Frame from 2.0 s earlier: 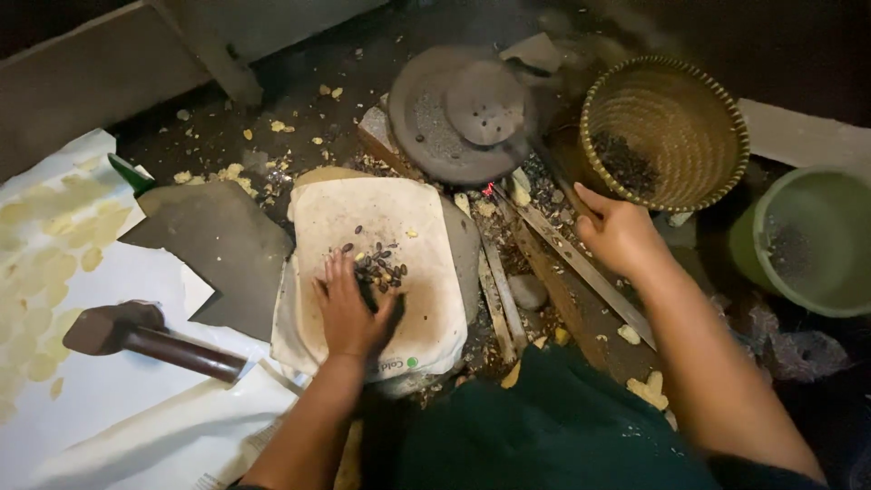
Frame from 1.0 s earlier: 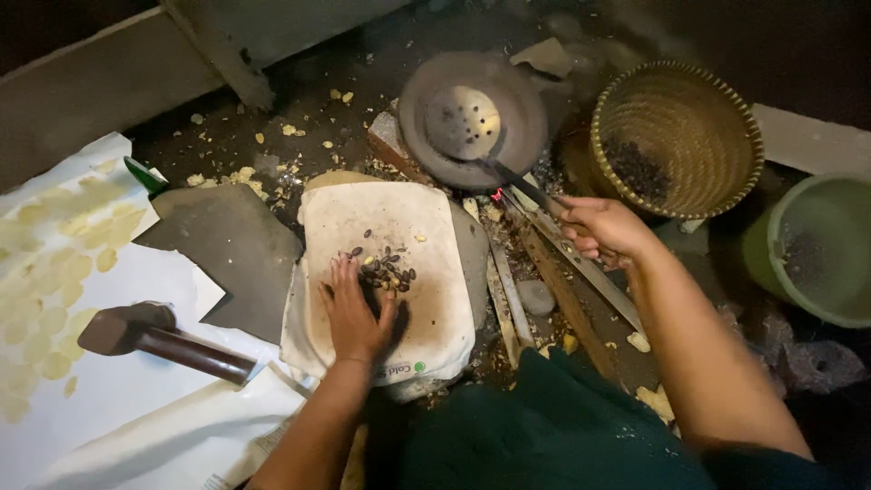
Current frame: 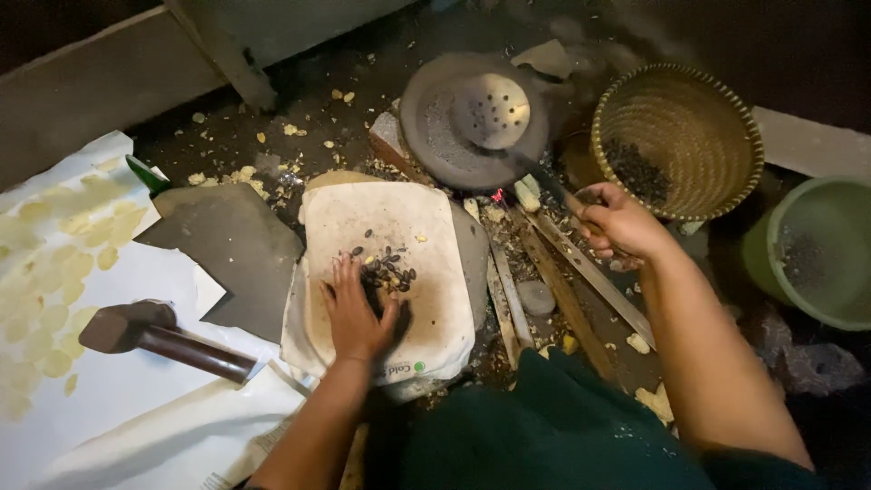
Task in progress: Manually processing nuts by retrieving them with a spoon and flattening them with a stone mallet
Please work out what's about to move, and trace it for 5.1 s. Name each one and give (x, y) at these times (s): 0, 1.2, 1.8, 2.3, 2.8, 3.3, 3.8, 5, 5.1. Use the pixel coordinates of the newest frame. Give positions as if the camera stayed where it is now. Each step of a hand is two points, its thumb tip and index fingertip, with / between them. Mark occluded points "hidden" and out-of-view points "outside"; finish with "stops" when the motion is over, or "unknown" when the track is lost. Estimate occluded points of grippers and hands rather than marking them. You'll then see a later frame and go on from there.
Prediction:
perforated metal ladle: (494, 117) (527, 104) (640, 158) (654, 140) (615, 86) (513, 100) (526, 122) (494, 114) (494, 114)
scoopful of dark unshelled nuts: hidden hidden hidden (637, 127) (599, 82) (446, 149) stops
left hand: (395, 300)/(360, 259) (410, 296)/(354, 253) (409, 306)/(367, 259) (408, 307)/(364, 261) (408, 306)/(367, 261) (407, 308)/(368, 264) (400, 310)/(366, 265) (416, 293)/(409, 281) (425, 294)/(417, 285)
right hand: (581, 212)/(581, 192) (649, 268)/(656, 226) (691, 209)/(695, 230) (718, 221)/(721, 238) (712, 212)/(695, 193) (574, 207)/(574, 185) (558, 233)/(558, 200) (531, 324)/(539, 304) (535, 309)/(536, 289)

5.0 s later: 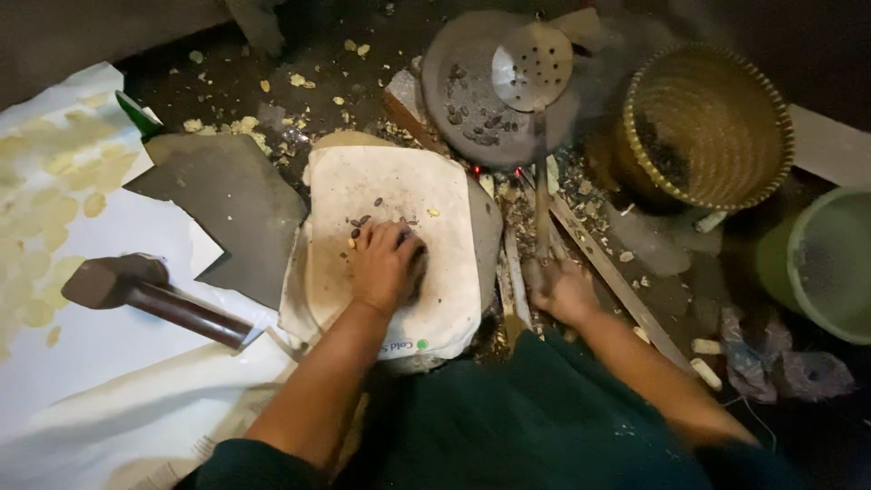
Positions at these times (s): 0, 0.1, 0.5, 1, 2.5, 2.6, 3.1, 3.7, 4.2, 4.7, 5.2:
small round grey stone: (536, 278) (532, 277) (471, 261) (457, 244) (451, 239) (450, 235) (438, 252) (459, 239) (458, 241) (424, 239) (432, 221)
pile of dark roasted nuts: (385, 238) (381, 235) (383, 232) (385, 234) (390, 234) (392, 232) (394, 233) (387, 231) (366, 243) (396, 243) (390, 242)
left hand: (424, 258)/(418, 245) (434, 260)/(427, 250) (404, 254)/(408, 246) (409, 263)/(405, 239) (400, 261)/(393, 240) (399, 259)/(389, 242) (404, 260)/(394, 244) (411, 239)/(405, 216) (431, 238)/(438, 214) (409, 268)/(374, 220) (413, 276)/(363, 227)
right hand: (536, 296)/(545, 276) (544, 282)/(546, 262) (462, 279)/(466, 244) (447, 251)/(451, 232) (447, 246)/(453, 223) (447, 242)/(454, 221) (438, 270)/(436, 236) (459, 255)/(465, 226) (457, 258)/(462, 225) (433, 256)/(420, 229) (434, 240)/(434, 212)

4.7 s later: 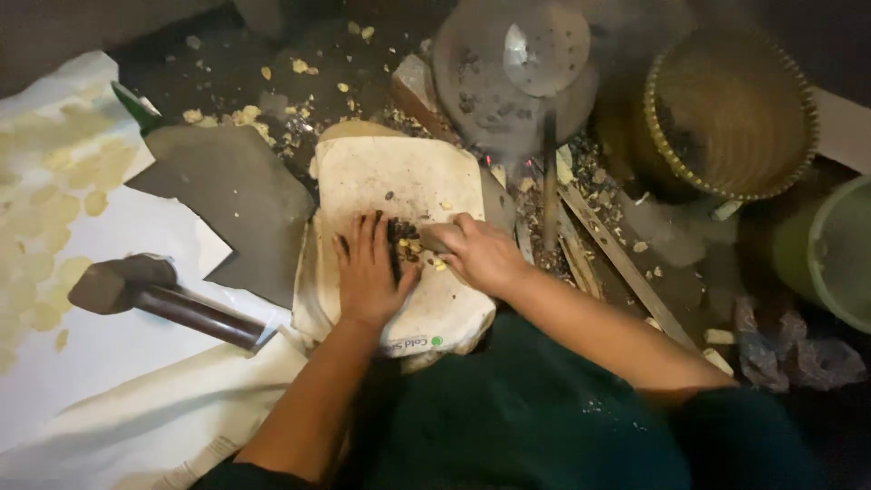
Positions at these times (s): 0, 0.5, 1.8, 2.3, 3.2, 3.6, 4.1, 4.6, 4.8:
small round grey stone: (437, 238) (445, 219) (427, 192) (402, 186) (391, 188) (407, 183) (410, 204) (394, 195) (393, 195)
left hand: (419, 266)/(385, 218) (423, 275)/(374, 224) (399, 209)/(390, 205) (377, 227)/(376, 219) (387, 209)/(375, 201) (368, 222)/(367, 214) (386, 217)/(385, 213) (367, 226)/(369, 217) (382, 239)/(383, 228)
right hand: (445, 256)/(433, 228) (446, 239)/(446, 210) (430, 212)/(427, 177) (407, 200)/(402, 171) (398, 204)/(394, 168) (409, 194)/(408, 166) (416, 220)/(411, 190) (401, 210)/(398, 179) (400, 210)/(392, 181)

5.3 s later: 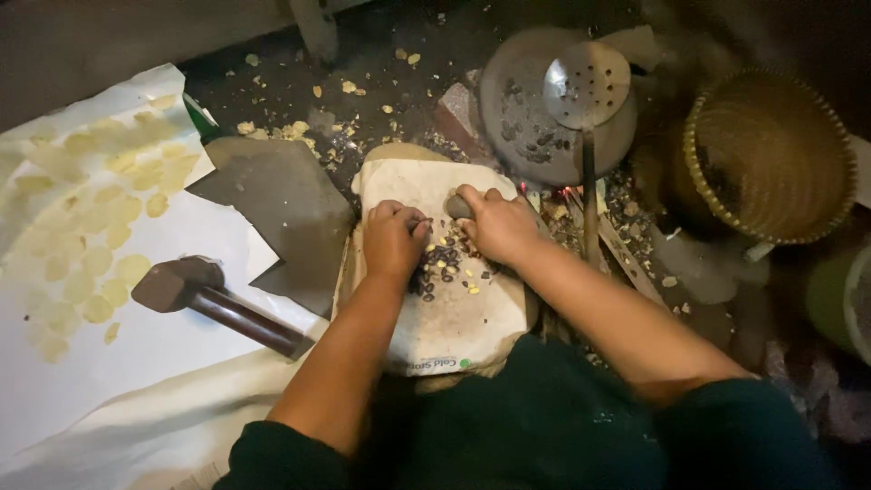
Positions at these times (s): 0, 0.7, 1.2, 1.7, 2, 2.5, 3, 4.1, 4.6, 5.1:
small round grey stone: (460, 207) (439, 210) (458, 232) (513, 316) (494, 311) (492, 309) (529, 294) (521, 296) (574, 276) (554, 285)
left hand: (426, 226)/(421, 223) (397, 244)/(404, 233) (408, 274)/(417, 265) (459, 298)/(464, 285) (444, 302)/(445, 280) (465, 315)/(453, 294) (428, 280)/(424, 271) (479, 319)/(461, 289) (467, 313)/(471, 304) (428, 267)/(431, 270)
right hand: (466, 226)/(463, 193) (439, 220)/(438, 195) (457, 238)/(465, 212) (502, 315)/(504, 283) (477, 309)/(476, 274) (474, 312)/(482, 283) (512, 294)/(522, 269) (499, 298)/(508, 272) (553, 269)/(574, 254) (530, 291)/(552, 275)

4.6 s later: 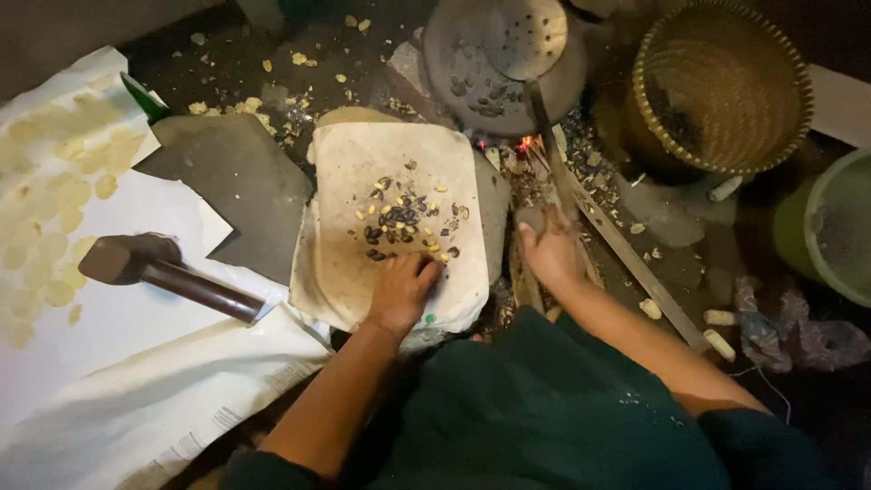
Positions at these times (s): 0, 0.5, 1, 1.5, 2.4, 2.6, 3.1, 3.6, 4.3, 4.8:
small round grey stone: (529, 222) (505, 233) (488, 229) (470, 224) stops
handful of yellow nut kernels: hidden hidden hidden hidden hidden hidden (365, 231) (366, 237) (341, 227) (341, 241)
left hand: (437, 274)/(441, 264) (393, 230)/(397, 233) (384, 262)/(384, 239) (392, 273)/(393, 249) (362, 208)/(367, 203) (373, 224)/(382, 212) (358, 210)/(375, 206) (349, 210)/(361, 212) (323, 199)/(334, 201) (330, 213)/(340, 211)
right hand: (522, 224)/(544, 208) (500, 247)/(522, 231) (446, 246)/(454, 250) (427, 244)/(422, 243) (395, 203)/(393, 200) (402, 195)/(394, 193) (397, 193)/(394, 186) (427, 210)/(421, 201) (424, 243)/(424, 238) (413, 256)/(409, 246)

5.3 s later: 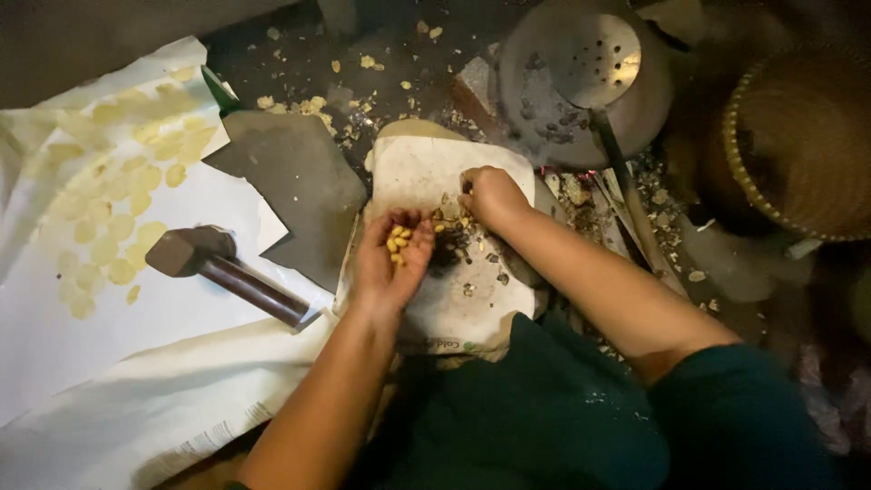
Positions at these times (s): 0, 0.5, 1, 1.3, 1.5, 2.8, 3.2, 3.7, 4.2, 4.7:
brown square-headed mallet: (212, 265) (212, 265) (229, 254) (225, 229) (229, 216) (85, 150) (181, 201) (148, 212) (175, 238) (124, 239)
handful of yellow nut kernels: (397, 242) (383, 220) hidden hidden hidden hidden hidden hidden hidden hidden
left hand: (389, 213)/(398, 214) (380, 189)/(392, 199) (190, 236)/(203, 228) (192, 231)/(186, 223) (190, 210)/(189, 203) (202, 220)/(175, 199) (200, 270)/(171, 252) (192, 259)/(179, 251) (167, 282)/(154, 272) (171, 278)/(156, 274)
right hand: (461, 202)/(465, 193) (428, 227)/(418, 207) (245, 273)/(265, 249) (249, 247)/(274, 227) (257, 226)/(282, 208) (130, 189)/(176, 167) (211, 222)/(237, 200) (189, 230)/(217, 211) (210, 250)/(235, 225) (169, 256)/(197, 230)

